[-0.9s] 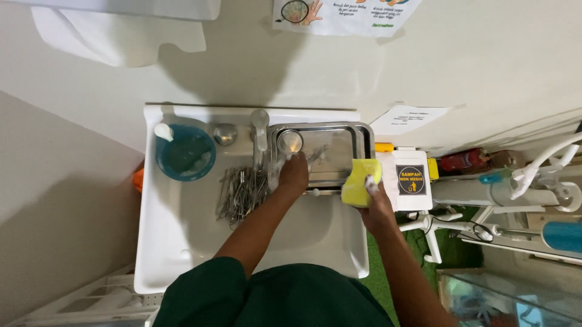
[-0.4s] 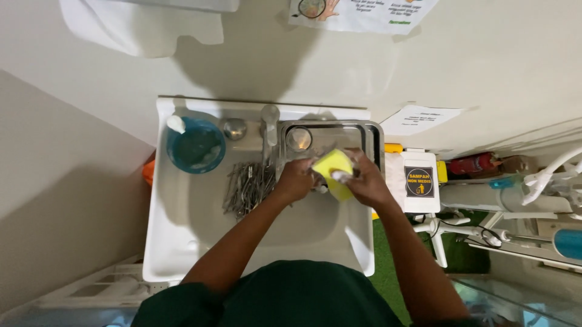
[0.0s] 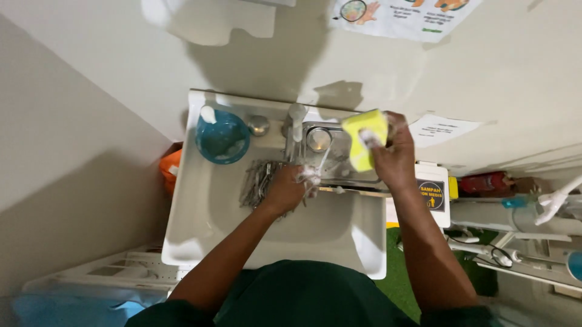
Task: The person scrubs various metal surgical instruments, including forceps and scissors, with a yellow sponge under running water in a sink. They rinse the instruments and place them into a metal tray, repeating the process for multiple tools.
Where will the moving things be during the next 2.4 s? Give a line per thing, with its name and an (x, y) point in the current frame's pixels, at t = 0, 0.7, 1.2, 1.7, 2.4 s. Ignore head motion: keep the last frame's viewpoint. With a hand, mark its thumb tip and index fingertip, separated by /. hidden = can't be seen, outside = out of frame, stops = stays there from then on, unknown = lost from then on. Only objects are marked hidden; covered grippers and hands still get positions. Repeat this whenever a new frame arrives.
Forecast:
yellow sponge: (365, 139) (333, 161) (328, 164) (322, 166) (319, 151)
metal scissor-handled forceps: (320, 169) (305, 172) (301, 171) (299, 173) (299, 167)
left hand: (311, 181)/(316, 177) (310, 186)/(314, 170) (301, 176)/(303, 177) (292, 183)/(302, 175) (292, 177)/(304, 166)
right hand: (366, 136)/(377, 117) (330, 163)/(330, 144) (329, 169)/(321, 149) (328, 172)/(321, 152) (327, 152)/(328, 140)

